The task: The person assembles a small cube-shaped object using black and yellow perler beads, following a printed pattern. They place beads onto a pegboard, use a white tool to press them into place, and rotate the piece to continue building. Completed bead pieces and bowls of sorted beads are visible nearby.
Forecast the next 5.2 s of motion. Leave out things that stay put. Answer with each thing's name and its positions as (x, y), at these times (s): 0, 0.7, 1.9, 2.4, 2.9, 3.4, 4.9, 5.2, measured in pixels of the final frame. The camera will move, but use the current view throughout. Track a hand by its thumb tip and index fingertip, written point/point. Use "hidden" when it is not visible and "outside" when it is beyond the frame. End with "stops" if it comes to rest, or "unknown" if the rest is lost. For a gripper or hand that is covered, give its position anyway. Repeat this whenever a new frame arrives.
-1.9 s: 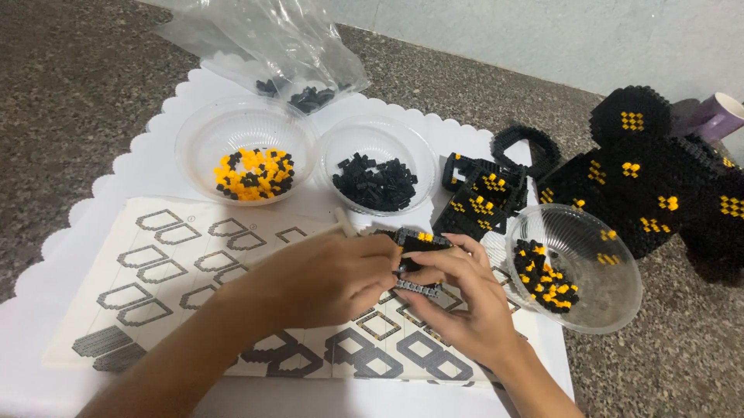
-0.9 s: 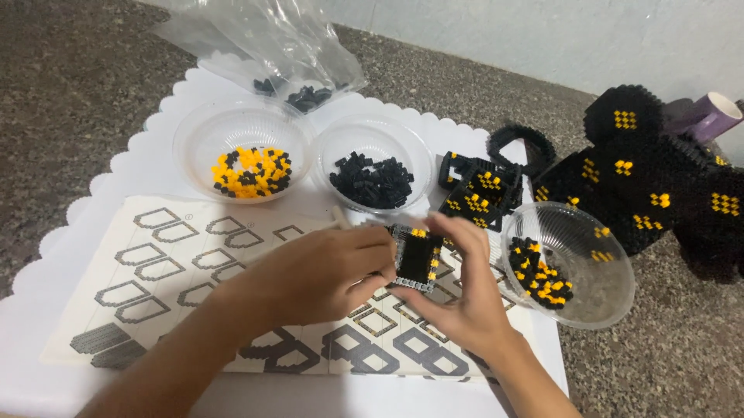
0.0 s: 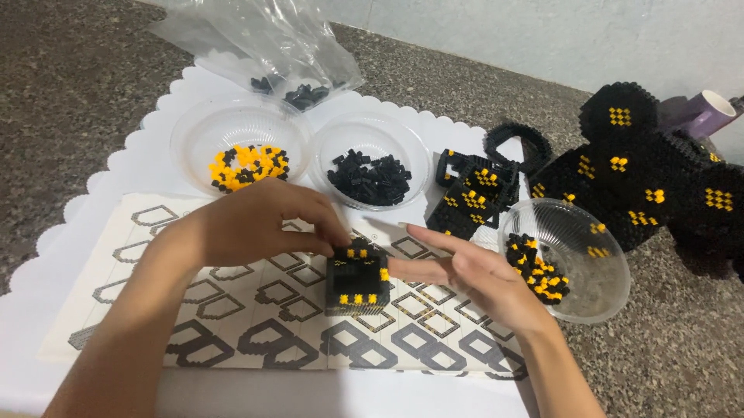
black and yellow hollow bead block: (357, 280) (358, 281) (392, 274) (392, 265) (390, 262) (384, 272) (380, 279) (382, 284)
small white plastic mallet: (329, 219) (329, 219) (329, 219) (329, 219) (350, 206) (435, 247) (445, 277) (492, 299)
left hand: (328, 251)/(346, 248) (334, 254)/(348, 250) (378, 310)/(379, 291) (320, 247)/(307, 233) (335, 210)/(335, 233) (389, 260)/(419, 251) (338, 288)/(399, 253) (374, 290)/(430, 258)
right hand: (453, 261)/(409, 228) (449, 250)/(409, 221) (423, 321)/(414, 209) (438, 273)/(426, 205) (402, 289)/(421, 201) (399, 279)/(400, 210) (390, 289)/(389, 226) (393, 293)/(392, 228)

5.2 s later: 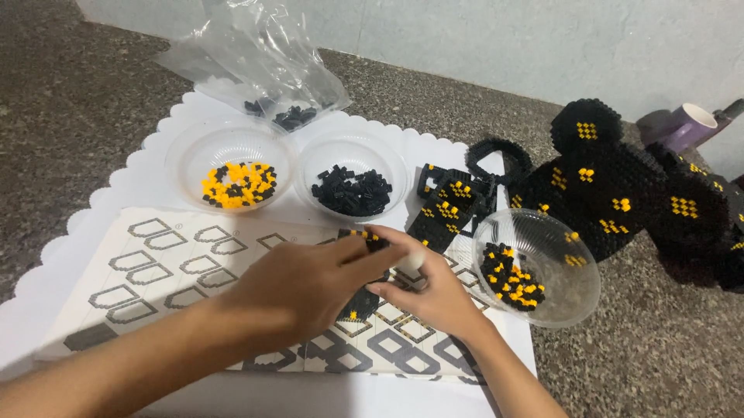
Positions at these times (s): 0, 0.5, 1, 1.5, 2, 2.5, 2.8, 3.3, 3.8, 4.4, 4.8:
black and yellow hollow bead block: (362, 279) (362, 277) (359, 271) (359, 269) (357, 265) (359, 260) (366, 257) (369, 268) (371, 269) (368, 278) (369, 275)
small white plastic mallet: (407, 258) (395, 248) (374, 267) (339, 256) (344, 275) (354, 280) (358, 276) (370, 263) (381, 265) (348, 241) (343, 273)
left hand: (351, 282)/(400, 252) (355, 272)/(389, 238) (335, 290)/(366, 260) (314, 283)/(325, 257) (323, 295)/(333, 280) (332, 295)/(337, 278) (357, 287)/(346, 276) (362, 276)/(358, 263) (368, 277)/(367, 268) (341, 256)/(347, 270) (327, 288)/(335, 268)
right hand: (371, 286)/(371, 228) (368, 287)/(372, 230) (366, 296)/(383, 228) (370, 293)/(378, 240) (372, 292)/(376, 240) (364, 291)/(380, 231) (369, 290)/(391, 226) (367, 292)/(396, 225) (369, 288)/(397, 227) (354, 307)/(376, 278) (344, 310)/(367, 274)

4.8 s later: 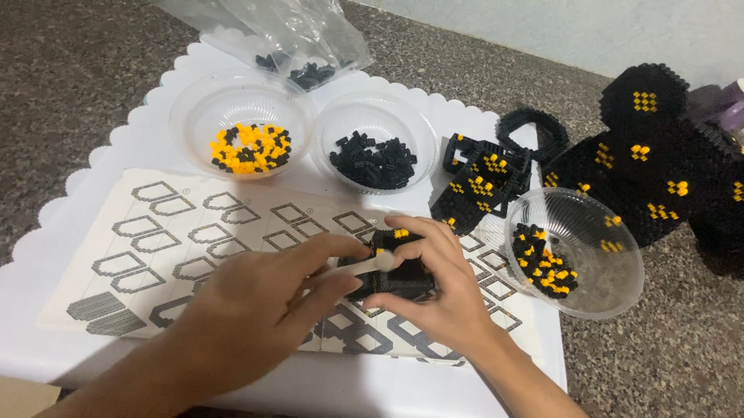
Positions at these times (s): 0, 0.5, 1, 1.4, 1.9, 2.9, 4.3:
black and yellow hollow bead block: (393, 267) (391, 267) (389, 268) (393, 270) (391, 274) (381, 281) (393, 288)
small white plastic mallet: (366, 266) (403, 274) (388, 283) (393, 281) (387, 299) (407, 229) (426, 232)
left hand: (348, 283)/(356, 259) (360, 309)/(395, 258) (335, 328)/(380, 269) (336, 305)/(386, 253) (347, 283)/(387, 286) (400, 233)/(440, 210) (420, 239)/(450, 223)
right hand: (365, 305)/(391, 265) (367, 302)/(387, 264) (368, 310)/(389, 260) (369, 312)/(388, 259) (370, 316)/(390, 268) (378, 309)/(394, 215) (376, 311)/(386, 232)

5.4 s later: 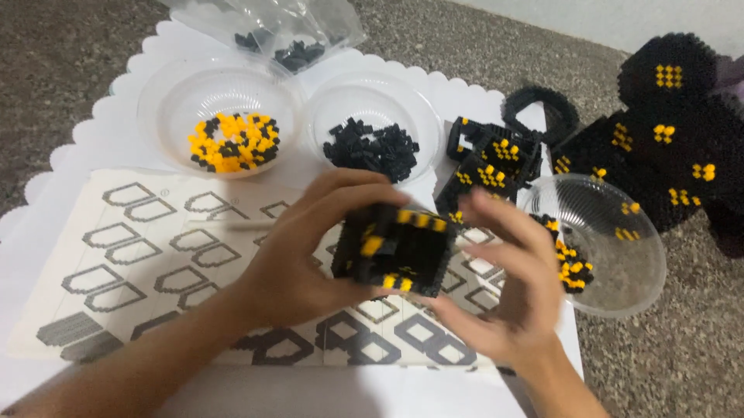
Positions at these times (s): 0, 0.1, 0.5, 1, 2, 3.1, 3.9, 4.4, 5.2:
black and yellow hollow bead block: (393, 247) (394, 247) (397, 244) (395, 244) (398, 250) (395, 248) (396, 247) (391, 235) (372, 213)
left hand: (388, 278)/(401, 198) (392, 273)/(393, 208) (394, 269)/(388, 203) (396, 267)/(387, 202) (403, 292)/(388, 202) (401, 286)/(387, 201) (396, 281)/(385, 199) (388, 271)/(378, 185) (380, 243)/(359, 160)
right hand: (426, 296)/(469, 246) (428, 305)/(473, 289) (435, 297)/(471, 292) (434, 292)/(463, 288) (435, 300)/(464, 299) (435, 294)/(459, 285) (438, 294)/(496, 259) (436, 284)/(482, 257) (476, 221)/(483, 216)

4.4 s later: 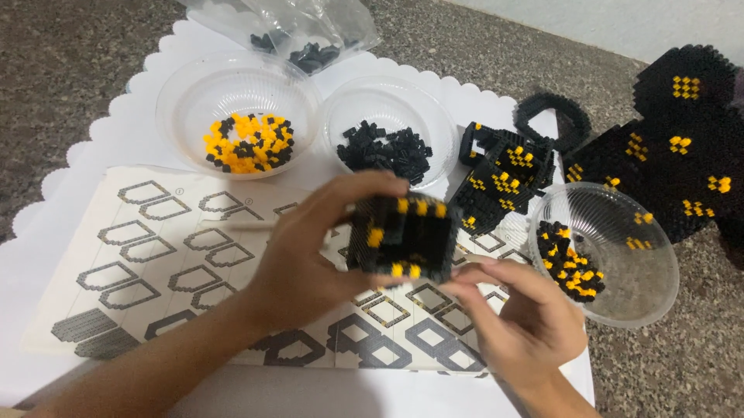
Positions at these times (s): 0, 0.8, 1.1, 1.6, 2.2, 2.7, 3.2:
black and yellow hollow bead block: (403, 238) (384, 215) (389, 230) (395, 257) (396, 268) stops
left hand: (398, 274)/(392, 187) (391, 246)/(372, 162) (393, 259)/(373, 180) (404, 276)/(387, 204) (384, 254)/(389, 210) (238, 181)/(282, 157) (239, 176)/(281, 167)
right hand: (445, 288)/(493, 263) (486, 226)/(494, 221) (487, 223)/(493, 220) (453, 250)/(444, 213) (411, 290)/(421, 228) (412, 296)/(423, 229) (412, 296)/(422, 229)

